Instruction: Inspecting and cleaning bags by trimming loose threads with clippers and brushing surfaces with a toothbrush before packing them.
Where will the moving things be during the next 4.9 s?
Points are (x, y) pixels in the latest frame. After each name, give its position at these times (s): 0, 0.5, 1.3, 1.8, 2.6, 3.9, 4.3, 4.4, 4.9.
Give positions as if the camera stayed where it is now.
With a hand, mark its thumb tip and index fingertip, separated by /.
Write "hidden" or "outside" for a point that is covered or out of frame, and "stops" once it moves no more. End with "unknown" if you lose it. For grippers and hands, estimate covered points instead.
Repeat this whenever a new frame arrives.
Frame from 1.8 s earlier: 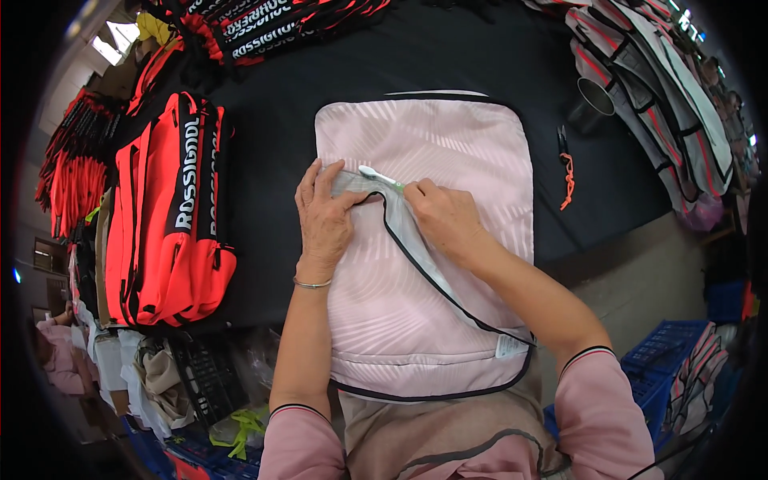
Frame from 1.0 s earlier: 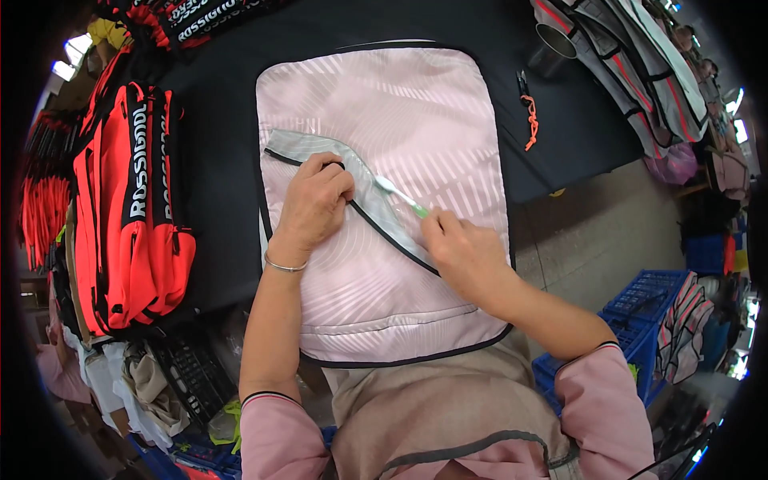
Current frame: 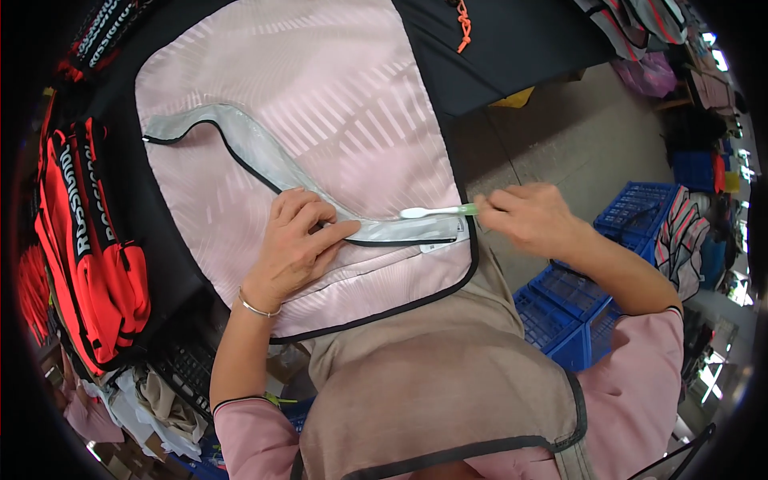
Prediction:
red Rossignol bag with pale pink lining: (306, 162) (309, 168) (302, 162) (293, 157) (62, 117) (278, 102) (320, 118) (312, 116) (321, 138)
green and white toothbrush: (456, 210) (485, 203) (479, 194) outside outside outside (524, 101) (499, 121) (230, 88)
left hand: (339, 240)/(352, 227) (338, 243)/(351, 228) (273, 256)/(268, 233) (268, 327)/(260, 310) unknown
right hand: (500, 217)/(486, 204) (513, 209)/(506, 203) (504, 195)/(500, 187) outside (541, 9)/(541, 3) outside (515, 125)/(531, 114) (514, 162)/(511, 121) (267, 101)/(243, 77)

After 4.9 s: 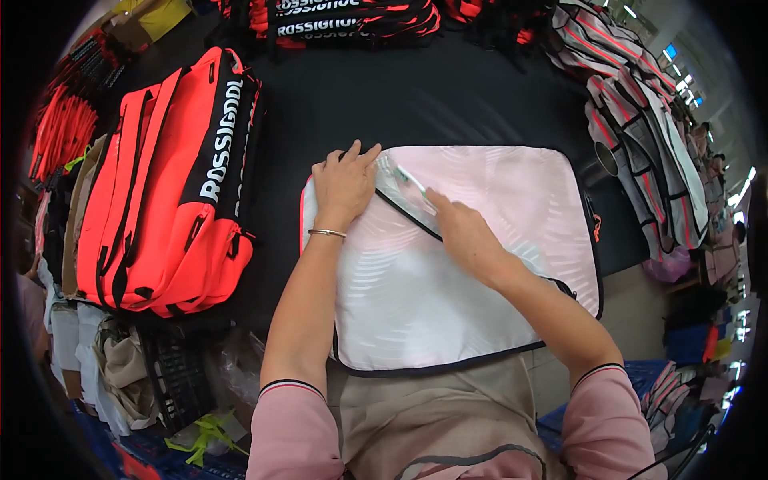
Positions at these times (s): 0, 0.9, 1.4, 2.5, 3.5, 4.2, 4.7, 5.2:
red Rossignol bag with pale pink lining: (454, 262) (454, 262) (445, 269) (434, 278) (427, 285) (434, 280) stops
green and white toothbrush: (420, 188) (410, 199) (421, 207) (450, 253) (489, 293) (508, 325) (504, 354) (507, 346)
left hand: (373, 164)/(376, 146) (373, 164)/(374, 147) (370, 221)/(385, 216) (399, 296)/(411, 276) (360, 296)/(374, 281) (461, 341)/(471, 335) (463, 345)/(476, 339) (453, 379)/(477, 370)
right hand: (444, 219)/(433, 187) (440, 235)/(429, 203) (451, 237)/(434, 209) (486, 271)/(457, 252) (518, 321)/(496, 293) (524, 351)/(513, 325) (521, 387)/(512, 359) (513, 378)/(511, 348)

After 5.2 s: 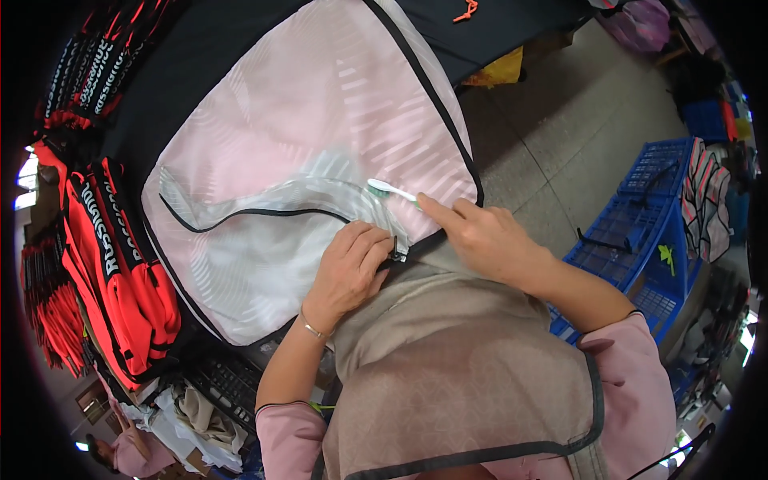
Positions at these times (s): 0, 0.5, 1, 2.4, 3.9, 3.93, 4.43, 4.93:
red Rossignol bag with pale pink lining: (312, 168) (316, 167) (313, 169) (213, 80) (241, 90) (234, 90) (321, 113) (206, 87)
green and white toothbrush: (412, 198) (425, 210) (448, 247) outside stops
left hand: (382, 263)/(395, 244) (390, 237)/(401, 231) (388, 238)/(388, 241) (217, 31)/(212, 7) (92, 132)/(102, 147) (74, 133)/(85, 151) (372, 284)/(354, 278) (71, 194)/(55, 195)
right hand: (459, 230)/(426, 197) (468, 256)/(442, 212) (478, 289)/(456, 253) outside (277, 194)/(263, 166) (283, 192)/(266, 163) (245, 235)/(237, 226) (213, 267)/(203, 259)

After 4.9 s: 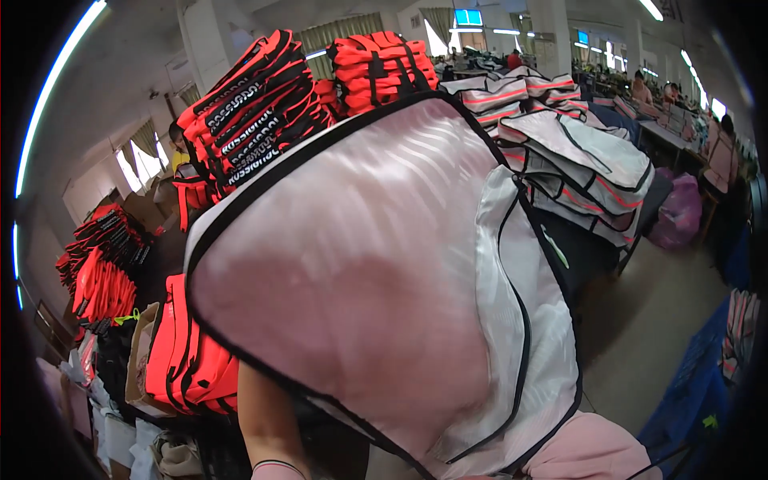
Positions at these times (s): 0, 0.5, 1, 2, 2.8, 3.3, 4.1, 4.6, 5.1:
red Rossignol bag with pale pink lining: (384, 282) (402, 311) (404, 339) (310, 409) (351, 470) (335, 472) outside (373, 438) (370, 445)
left hand: (253, 259)/(241, 244) (331, 241)/(333, 225) (334, 276)/(348, 267) (411, 430)/(415, 410) outside outside/(347, 470) (224, 464)/outside (266, 460)/(276, 466) (241, 451)/(257, 452)
right hand: (319, 392)/(311, 383) (376, 345)/(370, 334) (384, 347)/(378, 335) (295, 433)/(283, 425) (259, 433)/(247, 425) (350, 478)/(337, 473) outside (483, 351)/(479, 345) (473, 331)/(467, 330)

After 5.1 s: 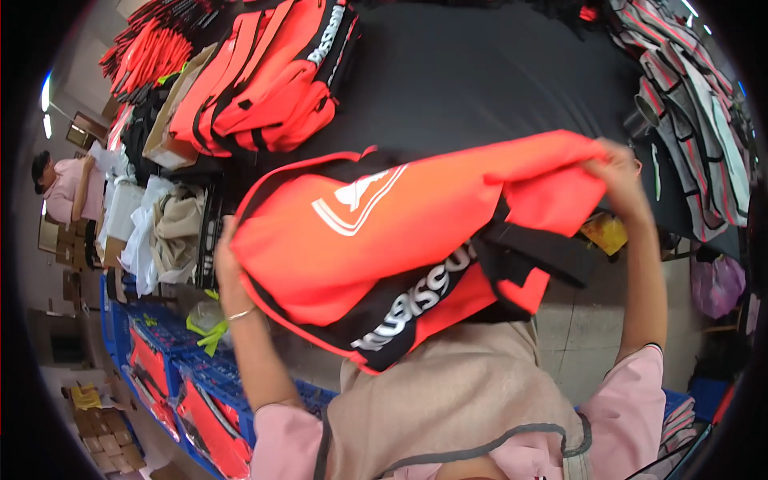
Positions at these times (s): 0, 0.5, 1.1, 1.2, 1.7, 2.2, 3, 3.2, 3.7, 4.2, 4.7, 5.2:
red Rossignol bag with pale pink lining: (402, 240) (401, 264) (438, 230) (444, 227) (452, 236) (432, 235) (434, 249) (423, 239) (440, 246) (433, 254) (433, 255) (449, 242)
left hand: (243, 219)/(260, 222) (350, 230)/(344, 199) (472, 282)/(503, 261) (458, 318)/(492, 302) (495, 228)/(483, 111) (470, 158)/(456, 144) (442, 184)/(442, 170) (475, 291)/(476, 251) (447, 276)/(446, 264) (433, 237)/(437, 229) (412, 265)/(413, 259) (425, 260)/(449, 230)
right hand: (574, 163)/(568, 159) (495, 283)/(466, 210) (420, 198)/(458, 176) (418, 189)/(457, 162) (439, 181)/(477, 152) (468, 244)/(468, 221) (481, 232)/(497, 204) (472, 218)/(485, 197) (468, 208)/(489, 200) (465, 200)/(480, 193) (454, 207)/(477, 197) (461, 196)/(484, 189)

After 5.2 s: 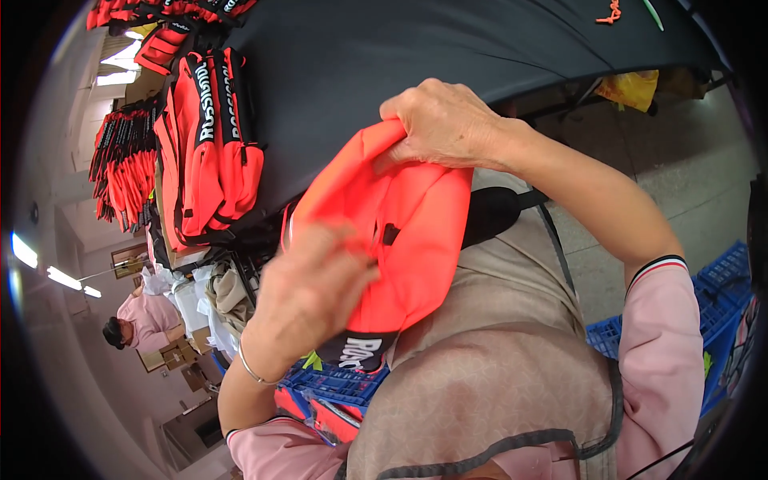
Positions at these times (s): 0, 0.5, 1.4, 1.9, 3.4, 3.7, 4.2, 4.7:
red Rossignol bag with pale pink lining: (384, 240) (353, 248) (348, 245) (356, 240) (311, 304) (296, 253) (318, 175) (292, 247)
left hand: (362, 275)/(360, 243) (320, 194)/(295, 192) (289, 195)/(284, 187) (292, 165)/(284, 161) (172, 367)/(170, 361) (125, 228)/(131, 236) (198, 27)/(177, 43) (326, 226)/(294, 171)
right hand: (387, 171)/(416, 142) (379, 236)/(371, 222) (398, 259)/(378, 223) (435, 235)/(436, 216) (418, 96)/(429, 91) (428, 104)/(448, 100) (447, 66)/(417, 44) (395, 173)/(343, 162)

